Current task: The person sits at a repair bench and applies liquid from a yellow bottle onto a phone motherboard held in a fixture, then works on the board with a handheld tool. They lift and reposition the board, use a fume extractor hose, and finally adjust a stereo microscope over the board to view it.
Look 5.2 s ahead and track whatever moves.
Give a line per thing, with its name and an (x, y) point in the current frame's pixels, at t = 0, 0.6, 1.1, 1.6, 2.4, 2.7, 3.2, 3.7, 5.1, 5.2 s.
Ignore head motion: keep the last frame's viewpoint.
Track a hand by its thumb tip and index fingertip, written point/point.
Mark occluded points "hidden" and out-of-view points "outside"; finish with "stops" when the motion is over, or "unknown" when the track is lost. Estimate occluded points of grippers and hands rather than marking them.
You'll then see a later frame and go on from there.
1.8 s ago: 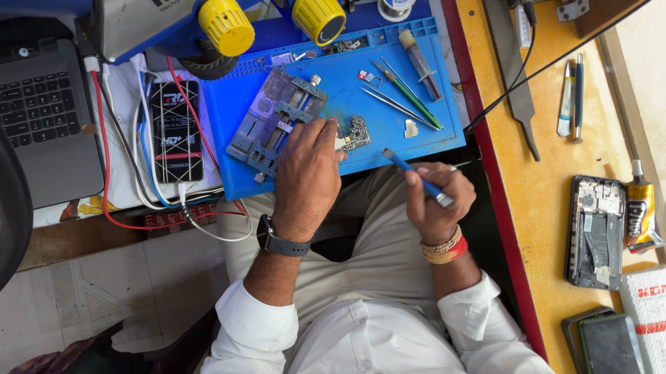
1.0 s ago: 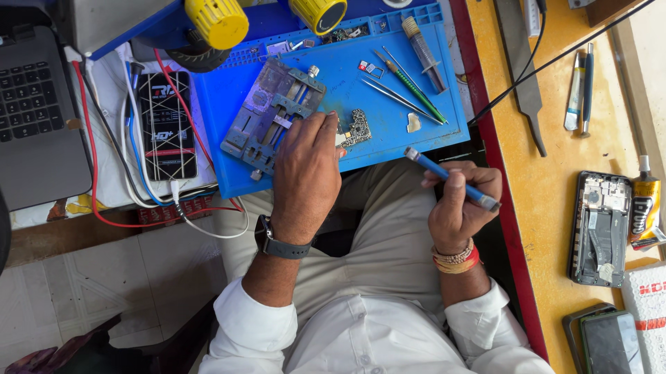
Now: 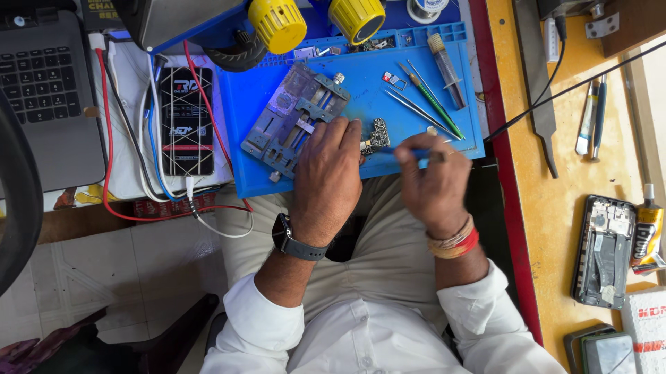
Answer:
blue-handled cleaning brush: (412, 154) (411, 144) (423, 134) (423, 132) (419, 132) (418, 136) (413, 148) (403, 157) (420, 126) (417, 128)
right hand: (397, 146)/(410, 145) (403, 131)/(415, 132) (416, 119)/(422, 123) (416, 118)/(420, 124) (409, 122)/(412, 129) (407, 122)/(413, 129) (404, 133)/(414, 139) (399, 143)/(412, 146) (410, 117)/(415, 122) (408, 117)/(414, 123)

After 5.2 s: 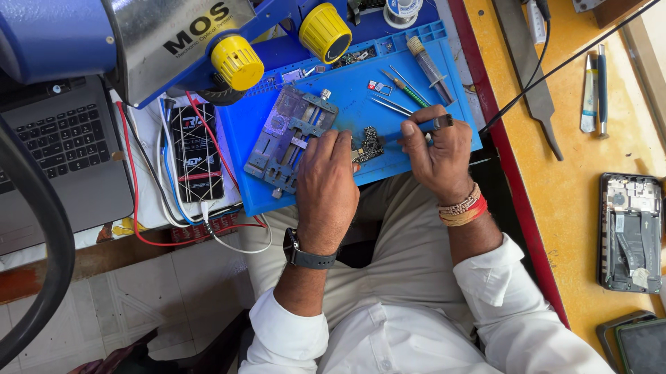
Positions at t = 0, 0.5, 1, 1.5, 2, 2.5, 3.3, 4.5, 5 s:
blue-handled cleaning brush: (414, 128) (408, 124) (413, 121) (415, 121) (418, 118) (417, 117) (414, 133) (406, 139) (416, 131)
left hand: (354, 163)/(347, 131) (354, 161)/(349, 131) (354, 161)/(349, 131) (354, 161)/(348, 131) (354, 160)/(349, 131) (354, 160)/(348, 130) (354, 159)/(348, 131) (356, 150)/(353, 129) (356, 148)/(353, 127)
right hand: (403, 119)/(410, 124) (397, 116)/(404, 119) (399, 112)/(405, 118) (404, 111)/(409, 116) (409, 108)/(411, 115) (410, 108)/(411, 115) (408, 119)/(411, 128) (393, 129)/(403, 119) (407, 120)/(416, 125)

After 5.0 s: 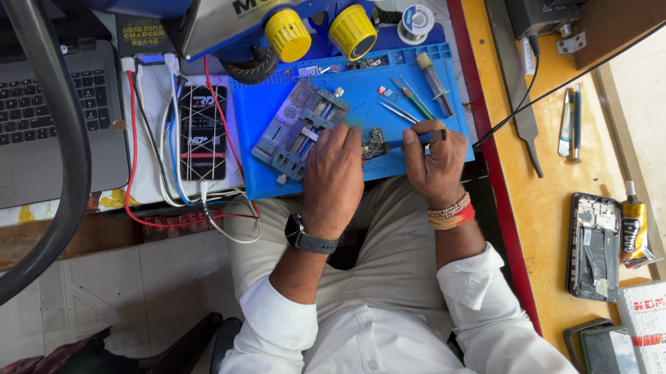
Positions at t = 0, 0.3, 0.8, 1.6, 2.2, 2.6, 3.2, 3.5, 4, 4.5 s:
blue-handled cleaning brush: (414, 140) (413, 150) (408, 149) (411, 128) (406, 139) (425, 125) (436, 144) (425, 150) (394, 166) (394, 161)
phone motherboard: (370, 146) (370, 148) (368, 147) (370, 147) (370, 146) (376, 143) (386, 139) (377, 139) (369, 142) (368, 142)
left hand: (356, 150)/(355, 130) (355, 154)/(354, 131) (354, 156)/(354, 133) (356, 157)/(355, 133) (356, 153)/(356, 133) (365, 147)/(364, 135) (372, 141)/(371, 141) (363, 150)/(362, 132) (355, 157)/(353, 126) (355, 159)/(353, 126)
right hand: (407, 130)/(414, 135) (404, 139)/(411, 144) (402, 136)/(412, 140) (384, 125)/(412, 125) (379, 132)/(402, 137) (395, 125)/(417, 131) (419, 131)/(430, 138) (416, 146)/(422, 141) (385, 157)/(395, 156) (383, 151)/(395, 151)

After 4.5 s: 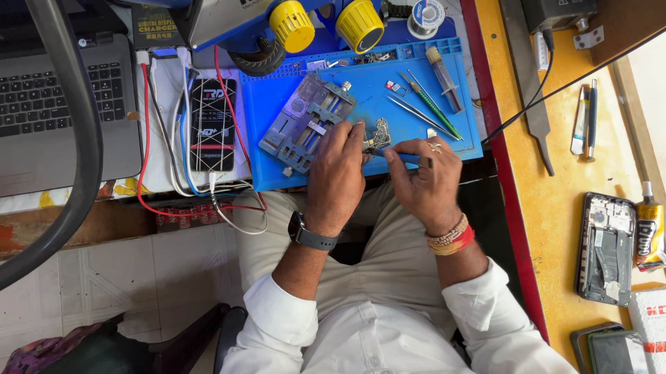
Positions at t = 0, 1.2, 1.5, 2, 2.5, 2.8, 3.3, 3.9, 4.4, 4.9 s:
blue-handled cleaning brush: (401, 157) (420, 148) (422, 145) (406, 111) (388, 117) stops
phone motherboard: (376, 137) (376, 139) (375, 139) (357, 147) (355, 161) (361, 172) (365, 156) (377, 145) (370, 131) (364, 124)
yellow squeeze bottle with black nozzle: outside outside outside outside outside outside outside outside outside (451, 153)
left hand: (362, 154)/(361, 121) (365, 155)/(361, 123) (364, 154)/(359, 123) (355, 168)/(334, 132) (353, 178)/(333, 143) (359, 194)/(334, 153) (372, 177)/(351, 136) (387, 168)/(362, 132) (379, 152)/(354, 117) (372, 141)/(347, 110)
right hand: (390, 146)/(403, 146) (412, 137)/(421, 138) (416, 135)/(425, 136) (403, 135)/(397, 116) (380, 163)/(388, 112) (373, 191)/(382, 121) (472, 16)/outside outside outside (444, 157)/(442, 118)

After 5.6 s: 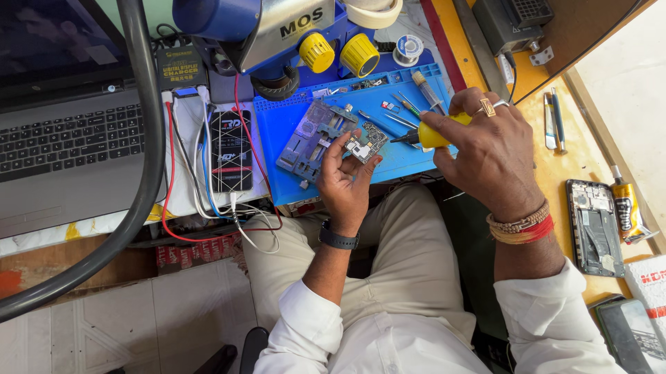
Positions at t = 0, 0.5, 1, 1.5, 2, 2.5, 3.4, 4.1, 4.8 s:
blue-handled cleaning brush: (387, 130) (387, 130) (387, 130) (387, 130) (387, 130) (387, 130) (387, 130) (425, 137) (406, 156)
phone motherboard: (366, 142) (368, 142) (367, 144) (367, 145) (368, 147) (367, 151) (359, 167) (360, 171) (361, 175)
yellow squeeze bottle with black nozzle: (442, 132) (439, 128) (443, 122) (438, 119) (437, 118) (439, 90) (380, 86) stops
left hand: (375, 159)/(349, 134) (380, 157)/(354, 133) (378, 159)/(352, 135) (375, 160)/(350, 136) (375, 161)/(352, 135) (374, 165)/(349, 141) (367, 182)/(342, 157) (364, 185)/(343, 161) (366, 187)/(347, 162)
right hand: (441, 151)/(425, 120) (441, 145)/(421, 117) (443, 142)/(426, 112) (441, 139)/(421, 110) (438, 139)/(421, 107) (428, 99)/(451, 75) (390, 106)/(407, 81) (415, 146)/(418, 143) (390, 172)/(391, 165)

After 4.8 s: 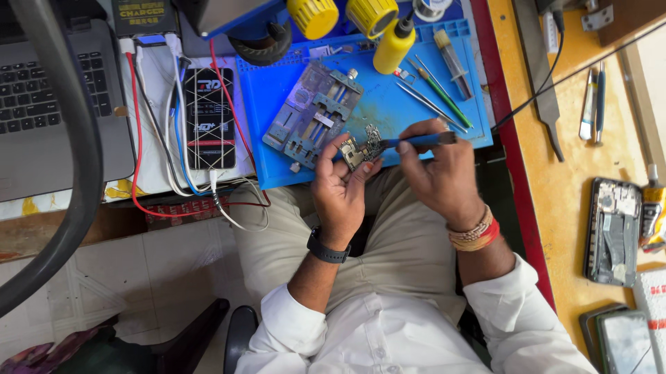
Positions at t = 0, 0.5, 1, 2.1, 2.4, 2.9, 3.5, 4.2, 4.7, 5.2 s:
blue-handled cleaning brush: (416, 141) (418, 139) (406, 148) (418, 125) (417, 129) (416, 125) (416, 136) (419, 136) (425, 143) (422, 149)
right hand: (394, 152)/(396, 144) (398, 148)/(399, 141) (399, 147)/(400, 138) (401, 131)/(402, 126) (398, 128)/(401, 124) (400, 125)/(402, 122) (400, 135)/(399, 132) (403, 140)/(402, 136) (406, 146)/(406, 141) (404, 145)/(406, 139)

